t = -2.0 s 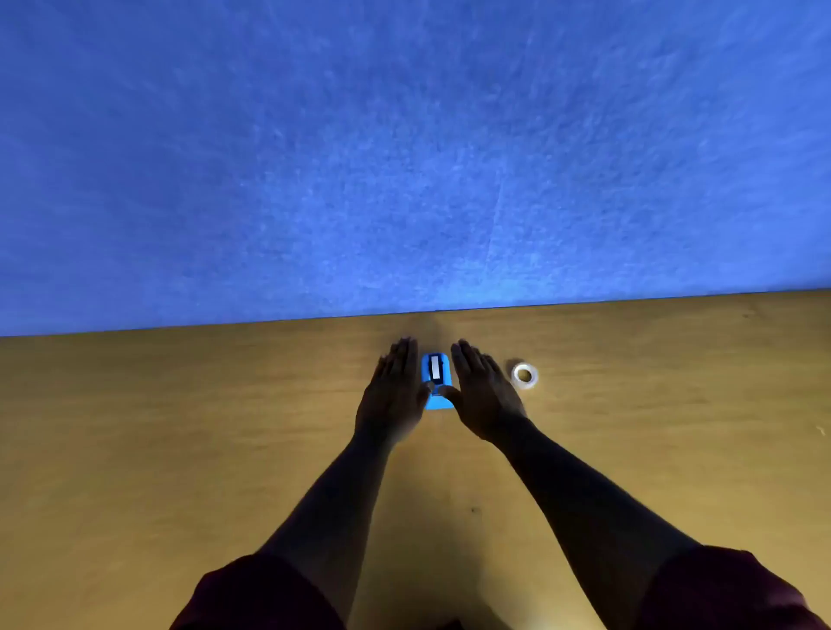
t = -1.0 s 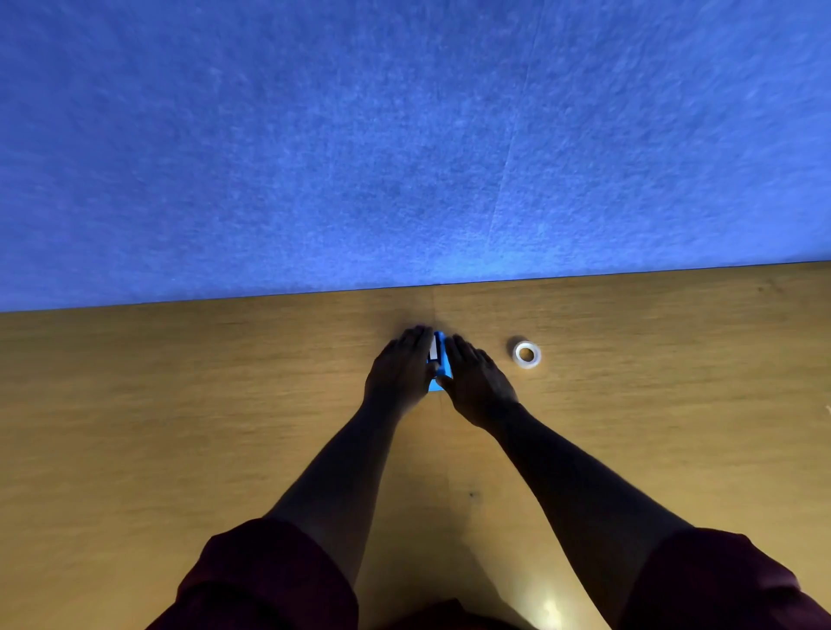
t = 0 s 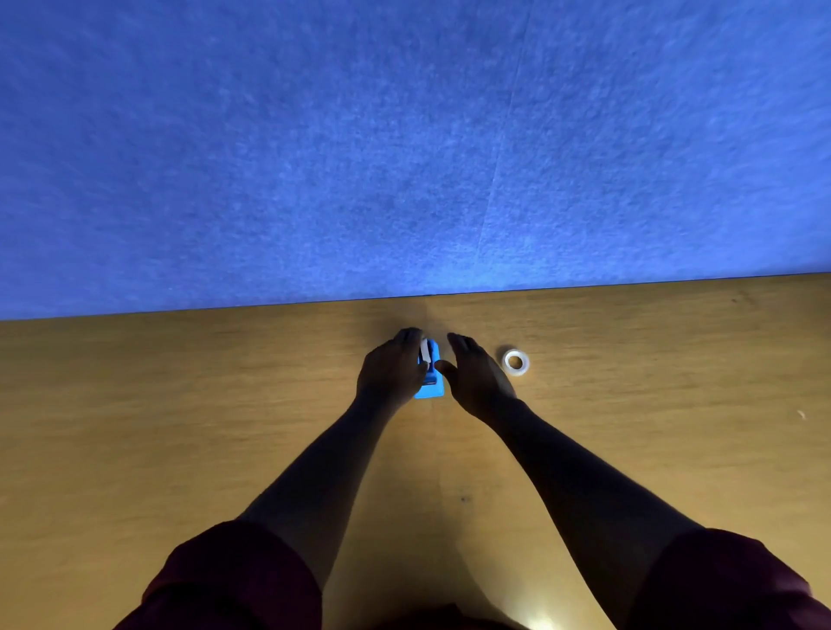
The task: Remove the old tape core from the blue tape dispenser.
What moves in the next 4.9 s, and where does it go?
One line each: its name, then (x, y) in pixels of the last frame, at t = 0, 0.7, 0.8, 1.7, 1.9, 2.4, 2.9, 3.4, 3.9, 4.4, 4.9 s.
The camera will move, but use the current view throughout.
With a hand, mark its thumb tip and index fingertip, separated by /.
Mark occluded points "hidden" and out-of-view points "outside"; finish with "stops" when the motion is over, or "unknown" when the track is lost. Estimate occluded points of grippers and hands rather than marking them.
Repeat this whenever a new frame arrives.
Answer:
thin white tape roll (old core): (425, 351) (423, 361) (426, 360) (427, 358) (424, 359) (420, 357) (420, 361) (418, 346) (426, 337) (430, 339) (438, 323)
black dispenser spindle: hidden hidden hidden hidden hidden hidden hidden (412, 349) (416, 345) (404, 345) (392, 365)
left hand: (427, 363)/(419, 335) (425, 378)/(424, 344) (423, 378)/(426, 343) (424, 366)/(418, 353) (425, 369)/(418, 356) (422, 365)/(415, 357) (419, 370)/(415, 361) (416, 352)/(409, 344) (432, 346)/(421, 341) (412, 354)/(406, 341) (399, 375)/(397, 361)
right hand: (437, 362)/(449, 331) (427, 372)/(431, 357) (429, 370)/(432, 355) (428, 370)/(425, 347) (424, 372)/(421, 349) (416, 360)/(417, 349) (415, 364)/(415, 353) (413, 348)/(422, 347) (423, 340)/(427, 345) (427, 342)/(433, 346) (435, 338)/(439, 313)

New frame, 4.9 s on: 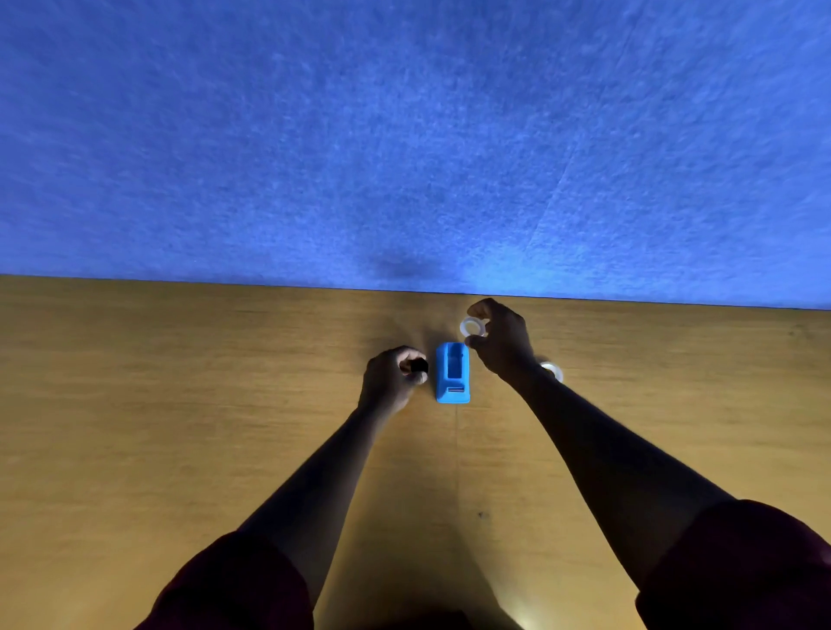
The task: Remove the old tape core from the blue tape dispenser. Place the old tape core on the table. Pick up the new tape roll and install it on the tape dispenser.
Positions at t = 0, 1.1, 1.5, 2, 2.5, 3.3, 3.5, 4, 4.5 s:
thin white tape roll (old core): (473, 327) (455, 322) stops
full white tape roll: (552, 372) (552, 372) (548, 372) (543, 372) (543, 374) (484, 345) (469, 348) (464, 344) (461, 343)
black dispenser spindle: (418, 366) (416, 370) (415, 372) (412, 370) (410, 367) (439, 351) (449, 349) (452, 345) (452, 342)
left hand: (424, 377)/(423, 361) (428, 382)/(422, 364) (426, 383)/(420, 367) (422, 379)/(415, 364) (419, 376)/(415, 366) (442, 362)/(439, 345) (449, 361)/(445, 346) (455, 356)/(453, 339) (457, 353)/(453, 337)
right hand: (467, 342)/(473, 317) (462, 342)/(459, 315) (490, 351)/(490, 318) (534, 388)/(545, 350) (538, 391)/(545, 361) (478, 359)/(485, 328) (464, 364)/(469, 332) (460, 359)/(464, 328) (460, 358)/(463, 326)

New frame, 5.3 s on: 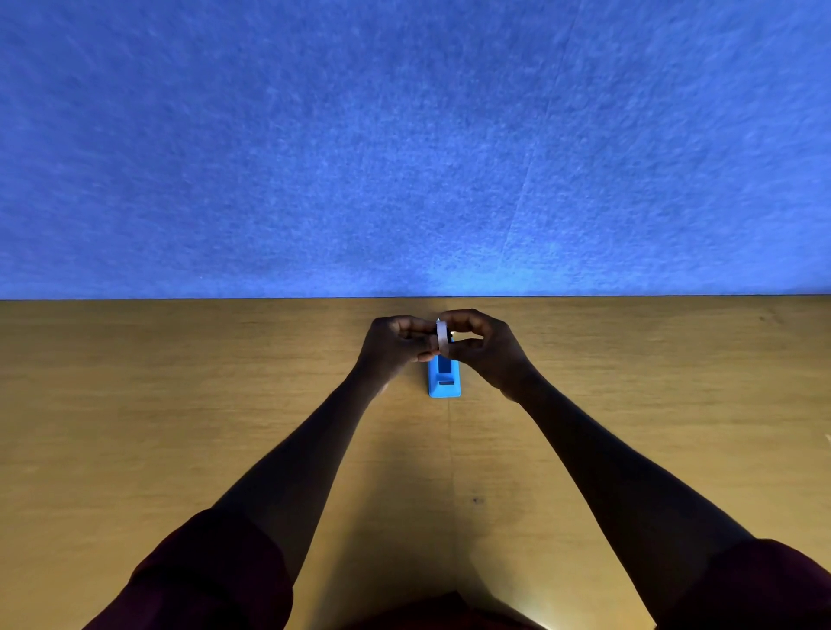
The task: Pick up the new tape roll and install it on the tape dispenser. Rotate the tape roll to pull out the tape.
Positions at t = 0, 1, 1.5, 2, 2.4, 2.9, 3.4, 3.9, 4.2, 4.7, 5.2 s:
full white tape roll: (443, 336) (453, 337) (447, 341) (444, 345) (443, 347) stops
left hand: (441, 341)/(439, 330) (447, 360)/(444, 316) (451, 357)/(445, 320) (444, 362)/(444, 327) (443, 361)/(442, 328) (444, 367)/(443, 336) (442, 366)/(428, 323) (436, 402)/(427, 335) stops
right hand: (442, 350)/(442, 322) (450, 350)/(460, 318) (447, 357)/(458, 324) (480, 407)/(488, 355) (482, 406)/(489, 353) (481, 409)/(491, 354) (481, 408)/(492, 353) (446, 361)/(448, 335) (448, 360)/(446, 344) stops

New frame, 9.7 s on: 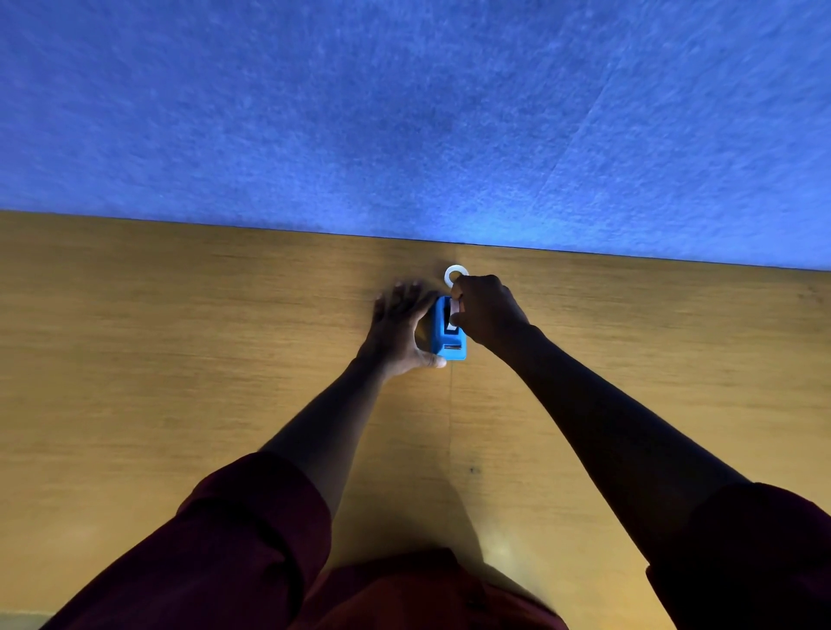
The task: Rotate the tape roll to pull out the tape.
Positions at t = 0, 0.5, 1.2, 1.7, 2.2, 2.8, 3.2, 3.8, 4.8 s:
right hand: (451, 318)/(456, 300) (454, 312)/(458, 297) (452, 316)/(456, 299) (452, 321)/(456, 297) (453, 313)/(456, 300) (453, 320)/(456, 299) (452, 322)/(454, 301) (454, 308)/(455, 298) (455, 299)/(462, 297)

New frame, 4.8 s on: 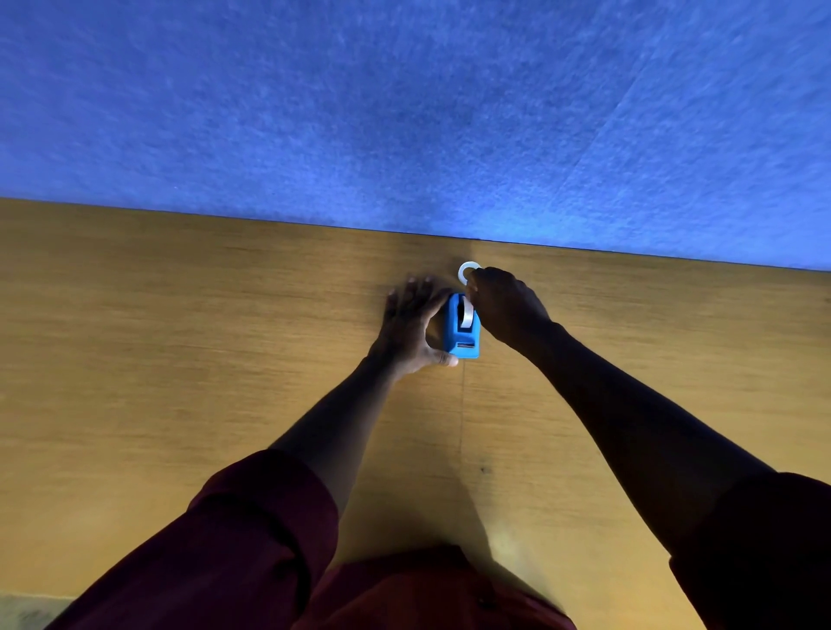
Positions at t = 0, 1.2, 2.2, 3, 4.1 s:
right hand: (470, 297)/(477, 294) (469, 292)/(476, 290) (472, 307)/(472, 297) (465, 313)/(471, 304) (464, 314)/(470, 310)

